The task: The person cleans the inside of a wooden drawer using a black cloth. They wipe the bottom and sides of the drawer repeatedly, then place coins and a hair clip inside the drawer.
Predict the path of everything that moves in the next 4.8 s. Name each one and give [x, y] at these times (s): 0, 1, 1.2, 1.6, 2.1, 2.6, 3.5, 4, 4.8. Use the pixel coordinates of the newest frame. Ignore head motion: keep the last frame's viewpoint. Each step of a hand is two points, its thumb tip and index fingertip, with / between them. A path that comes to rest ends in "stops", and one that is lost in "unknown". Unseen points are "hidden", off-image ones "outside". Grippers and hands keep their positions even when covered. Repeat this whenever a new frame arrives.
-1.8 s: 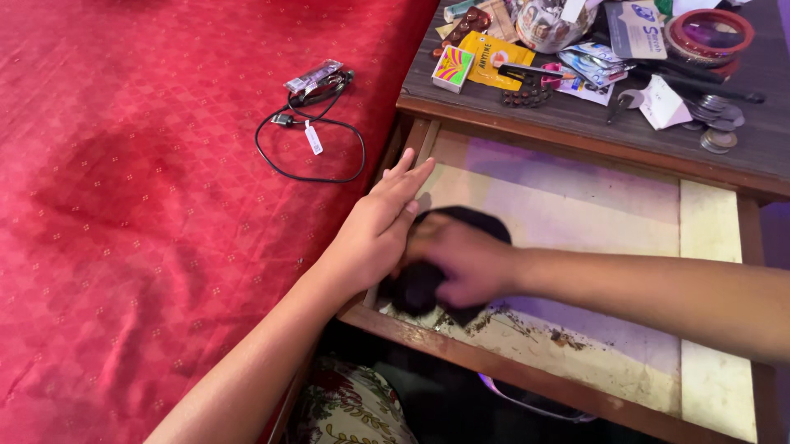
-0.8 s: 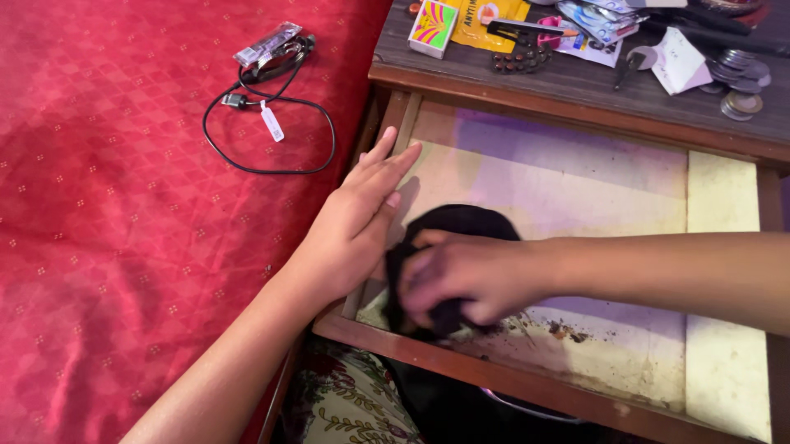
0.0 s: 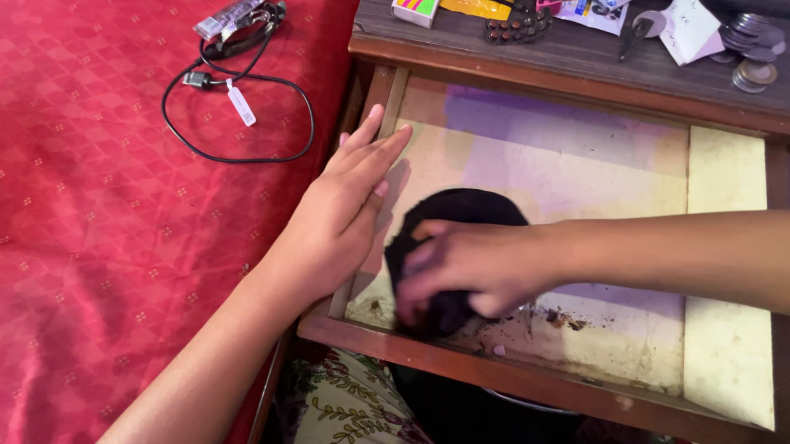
black cloth: [454, 257] [605, 223] stops
thin metal needle: [530, 321] hidden hidden hidden [537, 244] [441, 176] [413, 186] [499, 234] [637, 10]
left hand: [379, 184]/[409, 129] [387, 207]/[420, 156] [384, 211]/[419, 159] [480, 270]/[501, 231] [510, 237]/[504, 235] [364, 159]/[365, 162] [374, 164]/[373, 172] [465, 213]/[454, 217] [449, 212]/[446, 211]
right hand: [474, 310]/[421, 325] [573, 348]/[545, 338] [579, 348]/[570, 338] [550, 305]/[547, 293] [551, 244]/[554, 228] [520, 226]/[526, 138] [523, 226]/[530, 213] [527, 248]/[517, 223] [658, 11]/outside

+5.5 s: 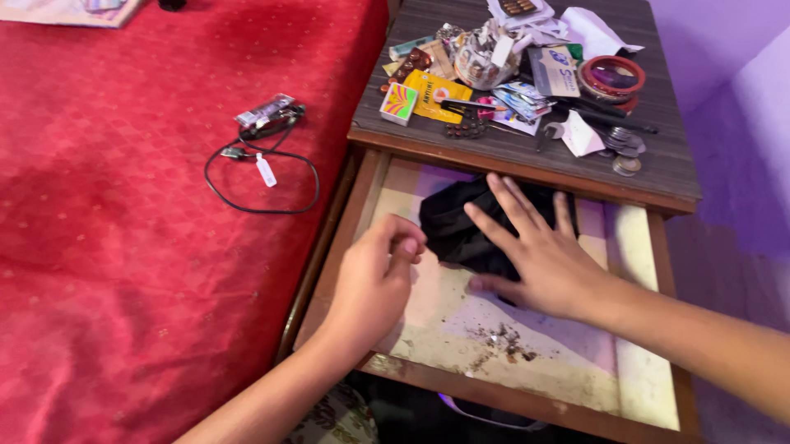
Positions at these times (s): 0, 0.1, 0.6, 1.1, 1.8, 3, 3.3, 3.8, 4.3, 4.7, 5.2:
black cloth: [488, 228] [488, 228] [439, 233] [475, 304] [427, 277] [463, 191] [430, 225] [414, 279] [436, 262] [451, 282] [498, 265]
left hand: [410, 242]/[415, 241] [403, 246]/[417, 230] [398, 219]/[388, 187] [393, 216]/[385, 184] [387, 211]/[381, 184] [334, 188]/[347, 162] [338, 181]/[365, 165] [345, 177]/[371, 164] [364, 176]/[381, 162] [431, 239]/[431, 202] [435, 230]/[436, 200]
right hand: [471, 283]/[469, 209] [465, 288]/[458, 219] [398, 272]/[386, 234] [499, 362]/[447, 366] [397, 342]/[369, 335] [417, 172]/[406, 159] [418, 258]/[375, 253] [391, 348]/[349, 347] [409, 309]/[378, 305] [456, 355]/[441, 358] [503, 290]/[470, 278]

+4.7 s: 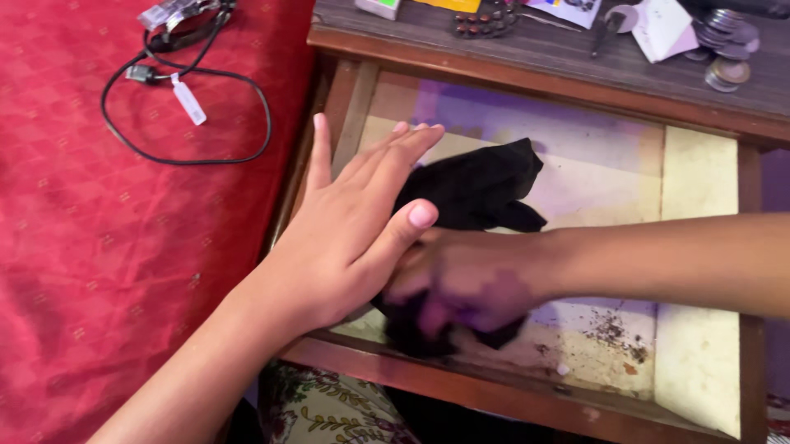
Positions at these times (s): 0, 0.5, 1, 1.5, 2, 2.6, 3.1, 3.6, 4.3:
black cloth: [459, 234] [531, 216] [529, 191] [539, 184] [528, 259] [538, 261] [525, 254] [570, 261] outside
left hand: [427, 206]/[430, 129] [435, 189]/[439, 125] [452, 235]/[477, 170] [525, 251]/[543, 202] [537, 348]/[517, 310] [543, 352]/[534, 326] [540, 335]/[541, 288] [596, 286]/[595, 252] outside
right hand: [461, 335]/[441, 339] [533, 256]/[486, 240] [611, 199]/[544, 173] [653, 249]/[643, 242] [638, 353]/[639, 347] [662, 373]/[608, 347] [580, 339]/[560, 317] [651, 295]/[636, 257] outside

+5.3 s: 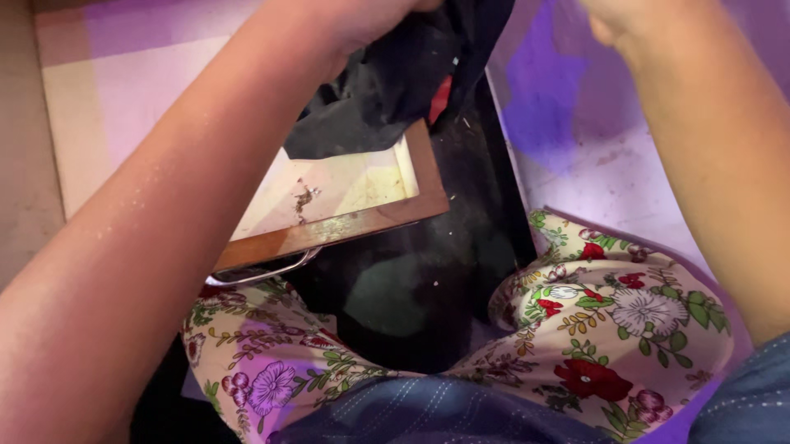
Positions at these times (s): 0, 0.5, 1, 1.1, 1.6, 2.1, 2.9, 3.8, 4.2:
black cloth: [395, 74] [284, 77] [101, 81] [160, 98] [169, 117] [190, 128] [199, 149] [245, 109] outside

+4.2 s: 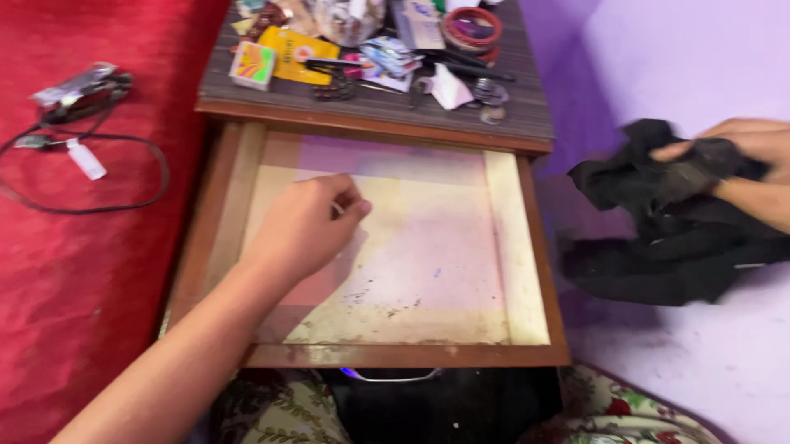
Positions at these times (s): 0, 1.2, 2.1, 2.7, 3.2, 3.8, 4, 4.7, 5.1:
black cloth: [673, 220] [664, 205] [632, 205] [600, 231] [654, 186] [502, 236] [488, 258] [449, 271] [399, 287]
left hand: [367, 207]/[354, 207] [709, 157]/[719, 143] [614, 81]/[640, 73] [548, 122]/[559, 119] [711, 89]/[666, 84] [478, 305]/[531, 292] [466, 333]/[514, 299] [354, 176]/[380, 154] [352, 168]/[374, 148]
right hand: [689, 175]/[666, 156] [696, 168]/[680, 140] [678, 192]/[696, 195] [698, 197]/[694, 180] [725, 153]/[761, 162] [519, 303]/[483, 272] [486, 270]/[470, 264] [475, 337]/[424, 307] [364, 346]/[359, 339]

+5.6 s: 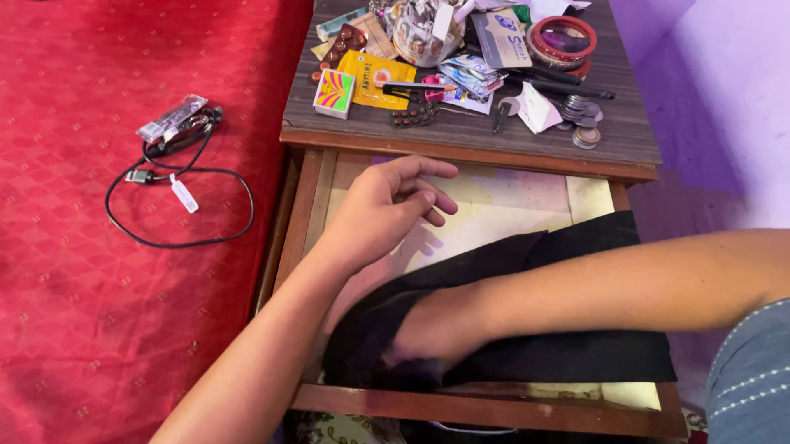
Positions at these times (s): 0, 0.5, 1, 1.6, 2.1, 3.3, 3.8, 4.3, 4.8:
black cloth: [475, 314] [522, 302] [763, 198] [764, 175] [763, 142] [536, 303] [498, 305] [571, 270] [511, 266]
left hand: [430, 196]/[454, 172] [421, 191]/[441, 165] [426, 196]/[445, 166] [430, 199]/[446, 172] [429, 200]/[447, 177] [422, 188]/[439, 170] [396, 169]/[412, 153] [373, 154]/[397, 156] [369, 156]/[398, 158]
right hand: [433, 370]/[400, 365] [464, 360]/[466, 349] outside outside outside [485, 399]/[428, 389] [375, 361]/[318, 364] [484, 203]/[490, 166] [348, 215]/[342, 170]

